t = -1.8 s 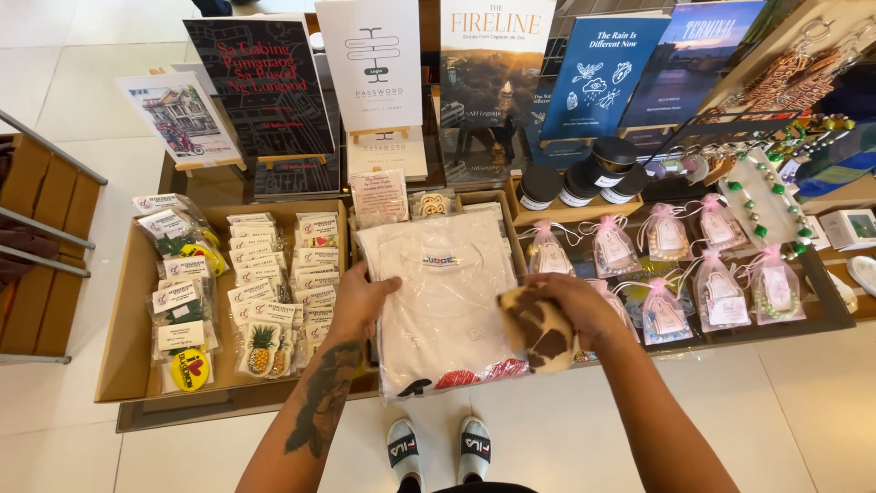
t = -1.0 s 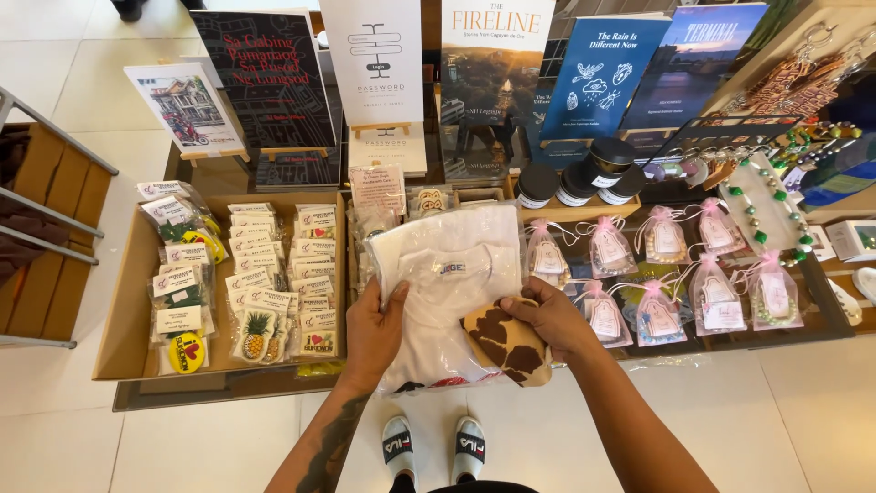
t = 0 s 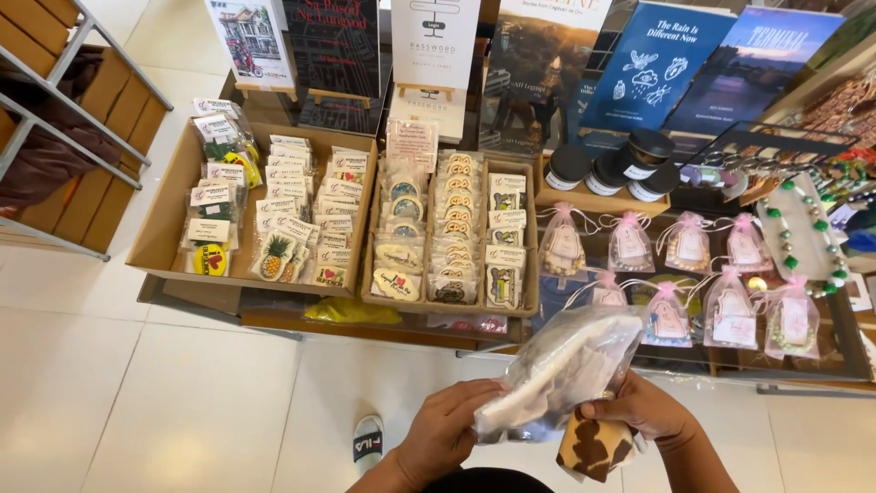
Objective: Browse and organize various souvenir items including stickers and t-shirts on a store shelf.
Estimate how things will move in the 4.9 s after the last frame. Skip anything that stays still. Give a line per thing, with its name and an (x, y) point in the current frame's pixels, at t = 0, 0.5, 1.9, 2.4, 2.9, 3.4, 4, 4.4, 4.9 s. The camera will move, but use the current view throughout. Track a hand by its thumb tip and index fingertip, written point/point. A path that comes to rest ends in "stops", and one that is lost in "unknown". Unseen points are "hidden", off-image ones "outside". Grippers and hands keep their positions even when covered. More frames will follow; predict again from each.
white t-shirt in clear plastic bag: (561, 373) (447, 430) (393, 396) (379, 386) (370, 386) (398, 376) (414, 322) stops
tan cloth with brown spots: (594, 445) outside (440, 416) (426, 402) (396, 397) (438, 424) hidden hidden hidden
left hand: (473, 416)/(499, 390) (373, 460)/(389, 432) (353, 360)/(359, 360) (349, 361)/(354, 349) (351, 362)/(355, 352) (358, 344)/(362, 334) (388, 308)/(386, 288) (388, 314)/(383, 292) (379, 336)/(372, 314)
right hand: (584, 407)/(569, 376) (476, 472)/(470, 444) (443, 386)/(443, 375) (434, 377)/(436, 367) (405, 423)/(396, 393) (425, 382)/(424, 384) (431, 317)/(441, 306) (443, 326)/(449, 306) (426, 356)/(421, 336)

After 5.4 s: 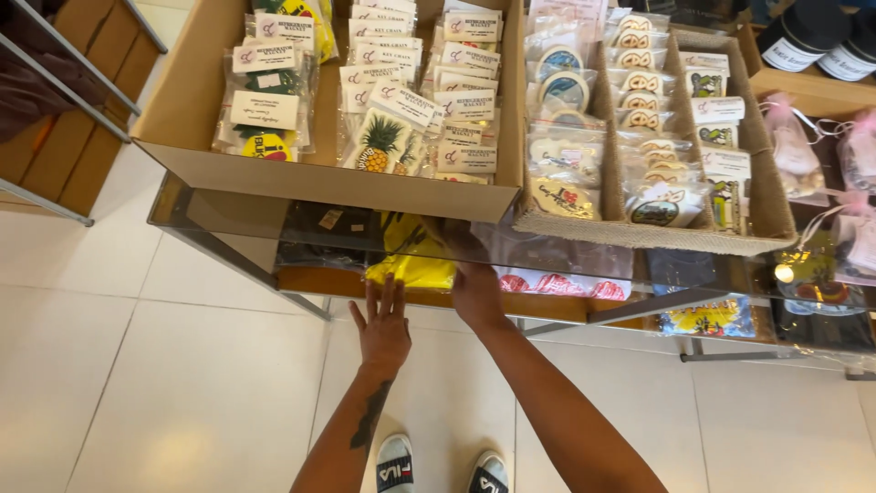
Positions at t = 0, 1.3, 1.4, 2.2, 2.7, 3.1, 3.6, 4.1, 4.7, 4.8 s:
tan cloth with brown spots: hidden (408, 395) (429, 407) (767, 165) (776, 97) (739, 40) (659, 13) outside (629, 65) (627, 63)
left hand: (406, 319)/(398, 280) (394, 347)/(400, 332) (424, 345)/(423, 331) (587, 221)/(599, 171) (596, 201)/(604, 166) (624, 186)/(633, 134) (656, 198)/(679, 153) (704, 121)/(719, 86) outside outside
right hand: (461, 274)/(451, 246) (433, 362)/(414, 352) (443, 382)/(426, 360) (807, 218)/(811, 168) (853, 126)/(851, 86) (788, 53)/(785, 18) (719, 18)/outside outside (659, 12)/outside (654, 13)/outside

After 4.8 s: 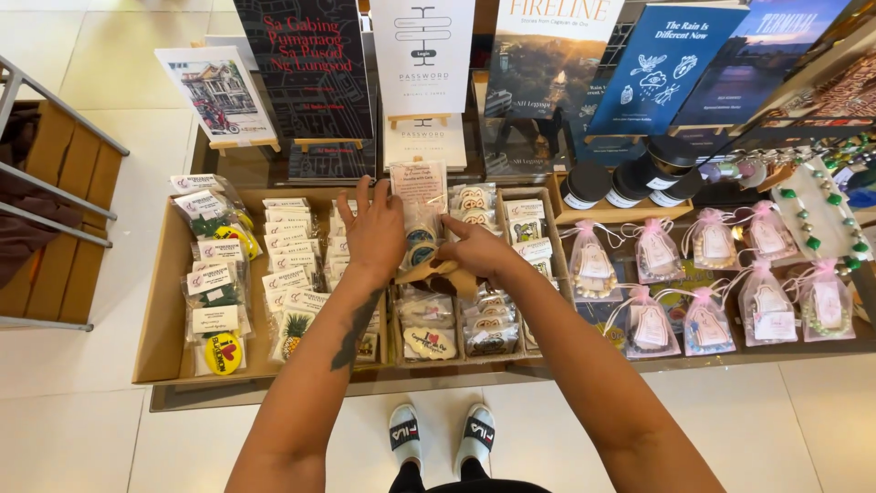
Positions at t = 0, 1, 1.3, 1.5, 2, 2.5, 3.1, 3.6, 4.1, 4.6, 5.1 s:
tan cloth with brown spots: (438, 275) (443, 243) (462, 237) (465, 275) (531, 268) (538, 274) (482, 300) (492, 303) (505, 245) (475, 282) (474, 249)
left hand: (388, 224)/(390, 205) (397, 235)/(393, 208) (412, 269)/(407, 239) (442, 306)/(440, 275) (469, 341)/(475, 320) (483, 348)/(487, 326) (459, 291)/(457, 273) (466, 289)/(464, 267) (462, 299)/(454, 275) (467, 349)/(463, 319) (415, 332)/(408, 301)
right hand: (440, 255)/(441, 219) (465, 257)/(459, 236) (482, 257)/(480, 243) (498, 265)/(496, 252) (550, 291)/(551, 271) (560, 286)/(558, 267) (516, 295)/(512, 271) (526, 293)/(516, 268) (514, 288)/(510, 246) (507, 291)/(495, 263) (492, 291)/(487, 252)

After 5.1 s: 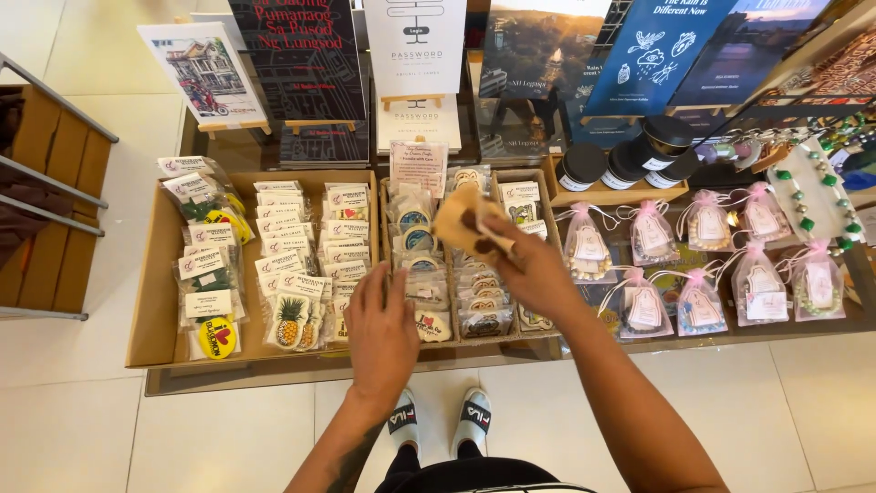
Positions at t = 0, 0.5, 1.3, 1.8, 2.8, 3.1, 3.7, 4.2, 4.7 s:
tan cloth with brown spots: (472, 223) (396, 256) (397, 220) (444, 220) (499, 226) (492, 221) (555, 221) (633, 244) (652, 239)
left hand: (412, 305)/(406, 273) (384, 306)/(358, 266) (375, 307)/(324, 262) (376, 307)/(334, 259) (457, 329)/(455, 300) (457, 330)/(455, 300) (481, 320)/(479, 287) (541, 326)/(546, 300) (561, 293)/(567, 263)
right hand: (489, 266)/(485, 227) (431, 273)/(414, 240) (418, 258)/(407, 223) (456, 259)/(446, 228) (514, 261)/(509, 249) (507, 258)/(505, 250) (572, 250)/(562, 241) (643, 277)/(635, 268) (660, 270)/(656, 259)

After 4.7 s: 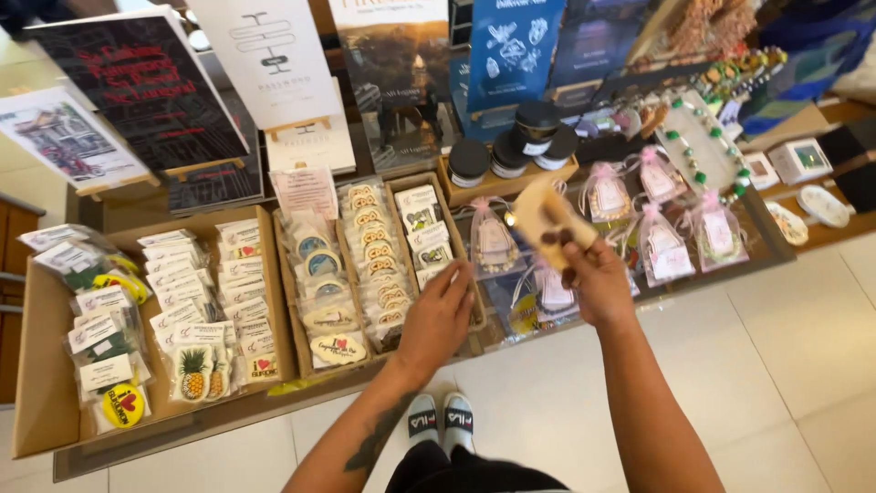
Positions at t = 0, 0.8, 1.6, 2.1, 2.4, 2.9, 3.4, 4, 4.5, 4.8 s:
tan cloth with brown spots: (550, 222) (580, 216) (629, 172) (622, 217) (682, 165) (688, 163) (716, 222) (768, 194) (815, 159) (825, 154)
left hand: (471, 297)/(469, 266) (566, 260)/(547, 232) (598, 260)/(580, 228) (597, 277)/(588, 253) (624, 272)/(614, 242) (636, 271)/(630, 244) (667, 268)/(667, 233) (708, 248)/(700, 212) (763, 236)/(752, 203) (760, 237)/(746, 210)
right hand: (564, 249)/(560, 239) (604, 228)/(596, 215) (645, 189)/(631, 180) (645, 231)/(631, 221) (692, 186)/(680, 173) (706, 178)/(698, 170) (729, 242)/(723, 230) (789, 212)/(785, 200) (832, 179)/(818, 169) (837, 174)/(825, 164)

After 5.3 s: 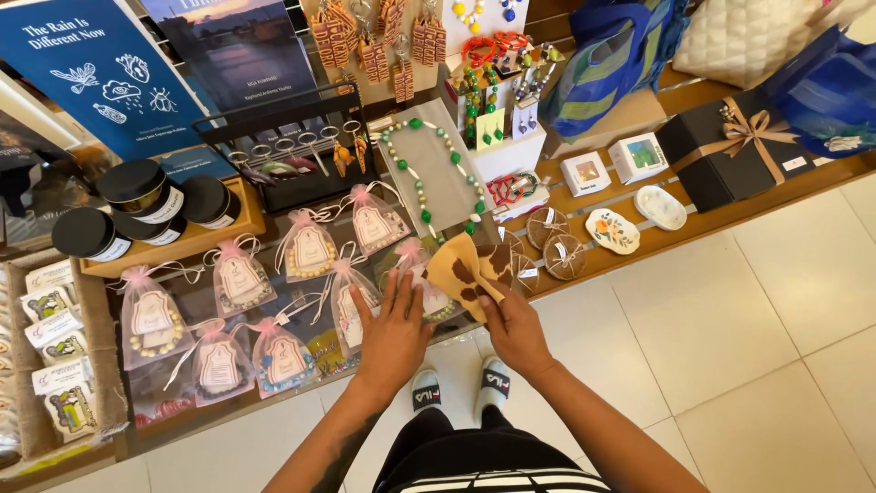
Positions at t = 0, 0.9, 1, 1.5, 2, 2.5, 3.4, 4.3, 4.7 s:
tan cloth with brown spots: (468, 273) (512, 234) (512, 244) (587, 212) (606, 220) (586, 236) (579, 243) (564, 216) (567, 215)
left hand: (432, 327)/(417, 289) (471, 277)/(460, 252) (468, 279)/(460, 252) (503, 274)/(495, 243) (582, 285)/(566, 267) (525, 281)/(499, 279) (522, 274)/(517, 276) (513, 284)/(510, 284) (512, 281)/(503, 278)
right hand: (486, 298)/(485, 279) (533, 251)/(524, 239) (532, 254)/(524, 241) (592, 223)/(582, 213) (617, 222)/(612, 226) (593, 241)/(596, 244) (588, 248)/(592, 252) (571, 222)/(565, 225) (574, 222)/(568, 225)

